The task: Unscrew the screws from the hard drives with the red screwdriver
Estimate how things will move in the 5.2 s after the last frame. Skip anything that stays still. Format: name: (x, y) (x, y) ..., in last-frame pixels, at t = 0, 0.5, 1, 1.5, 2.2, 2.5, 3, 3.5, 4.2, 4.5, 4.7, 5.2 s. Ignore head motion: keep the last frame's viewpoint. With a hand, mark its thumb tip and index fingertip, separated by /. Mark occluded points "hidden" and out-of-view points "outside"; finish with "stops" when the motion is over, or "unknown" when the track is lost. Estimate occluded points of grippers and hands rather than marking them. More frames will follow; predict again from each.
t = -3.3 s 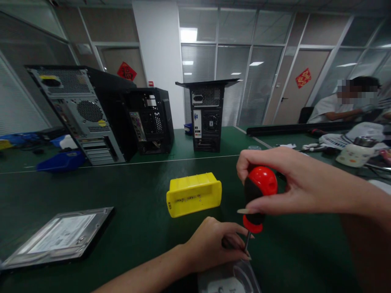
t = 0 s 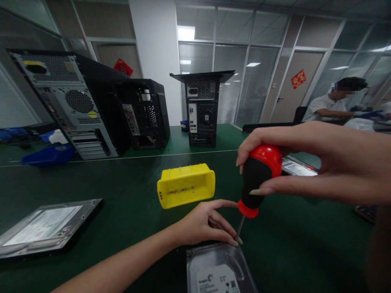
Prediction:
left hand: (238, 246)/(239, 210) (236, 244)/(240, 209) (237, 242)/(242, 211) (237, 242)/(243, 208) (235, 245)/(243, 243) (236, 243)/(244, 243) (236, 242)/(245, 244) (234, 242)/(242, 242) (233, 242)/(242, 243) (233, 243)/(242, 243) (234, 244)/(242, 242) (245, 251)/(242, 244)
right hand: (262, 190)/(238, 170) (266, 189)/(241, 167) (263, 190)/(235, 165) (262, 190)/(238, 166) (270, 190)/(244, 163) (270, 194)/(242, 166) (269, 191)/(241, 164) (273, 193)/(247, 166) (266, 189)/(243, 168) (265, 190)/(240, 165) (267, 190)/(241, 163) (262, 188)/(241, 165)

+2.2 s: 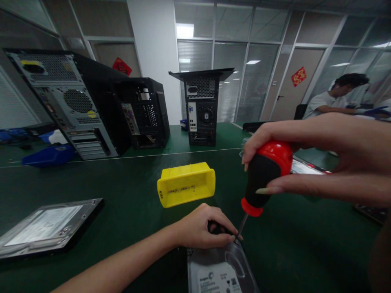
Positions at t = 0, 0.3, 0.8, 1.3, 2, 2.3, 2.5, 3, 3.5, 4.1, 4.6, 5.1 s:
red and black screwdriver: (261, 182) (260, 185) (259, 184) (259, 184) (257, 182) (258, 182) (257, 183) (256, 182) (261, 183) (251, 181) (254, 180) (250, 181)
left hand: (236, 243)/(244, 241) (236, 241)/(244, 242) (236, 240)/(245, 242) (234, 240)/(242, 241) (234, 241)/(242, 241) (234, 241)/(242, 241) (235, 242)/(242, 241) (245, 249)/(242, 242) stops
right hand: (270, 188)/(244, 161) (271, 192)/(242, 164) (269, 189)/(241, 162) (273, 191)/(247, 164) (266, 188)/(243, 166) (265, 188)/(240, 163) (267, 189)/(240, 162) (263, 186)/(241, 164) (249, 186)/(252, 168) (225, 165)/(252, 161) (251, 153)/(234, 164) (246, 167)/(234, 170)

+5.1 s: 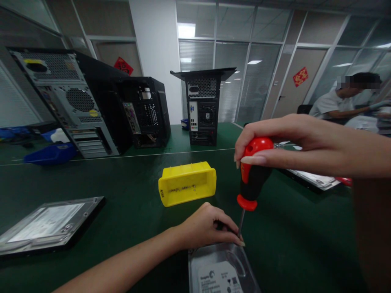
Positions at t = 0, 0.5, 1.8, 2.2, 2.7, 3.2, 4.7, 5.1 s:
left hand: (244, 249)/(245, 243) (243, 248)/(244, 243) (234, 237)/(241, 238) (237, 244)/(241, 239) stops
right hand: (249, 165)/(236, 168) (255, 177)/(236, 170) (248, 170)/(239, 161) (239, 169)/(240, 163) (233, 166)/(239, 158) (246, 177)/(233, 161) (240, 177)/(241, 175) (240, 166)/(241, 169)

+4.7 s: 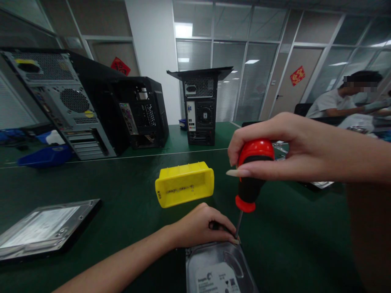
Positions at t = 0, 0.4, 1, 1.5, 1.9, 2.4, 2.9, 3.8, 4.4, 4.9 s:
right hand: (236, 178)/(238, 175) (235, 167)/(237, 169) (230, 165)/(236, 166) (228, 166)/(237, 169) (226, 166)/(238, 169) (228, 169)/(246, 167) (231, 170)/(255, 167) (237, 156)/(239, 170) (227, 171)/(244, 174) (232, 174)/(250, 177)

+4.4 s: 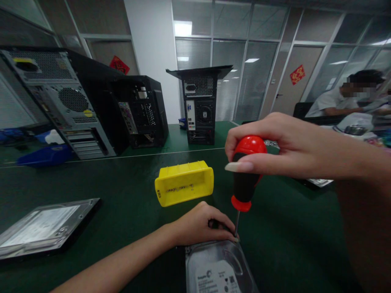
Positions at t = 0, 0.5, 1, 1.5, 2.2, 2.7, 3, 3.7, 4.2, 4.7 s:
right hand: (224, 170)/(242, 172) (229, 172)/(247, 176) (227, 174)/(253, 176) (224, 152)/(219, 159) (235, 178)/(217, 167) (226, 166)/(226, 168) (229, 170)/(238, 178) (230, 168)/(224, 160) (226, 173)/(228, 167) (231, 176)/(210, 157)

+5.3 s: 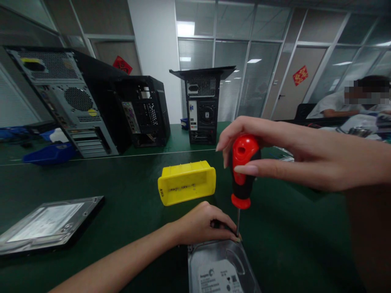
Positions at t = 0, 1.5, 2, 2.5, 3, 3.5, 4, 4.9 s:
red and black screwdriver: (243, 177) (247, 179) (247, 178) (250, 179) (258, 180) (256, 178) (259, 179) (253, 178)
right hand: (244, 171)/(219, 153) (236, 158)/(230, 168) (238, 154)/(232, 165) (229, 168)/(237, 167) (232, 175)/(251, 177) (236, 170)/(246, 172) (235, 169)/(256, 176) (230, 161)/(252, 173)

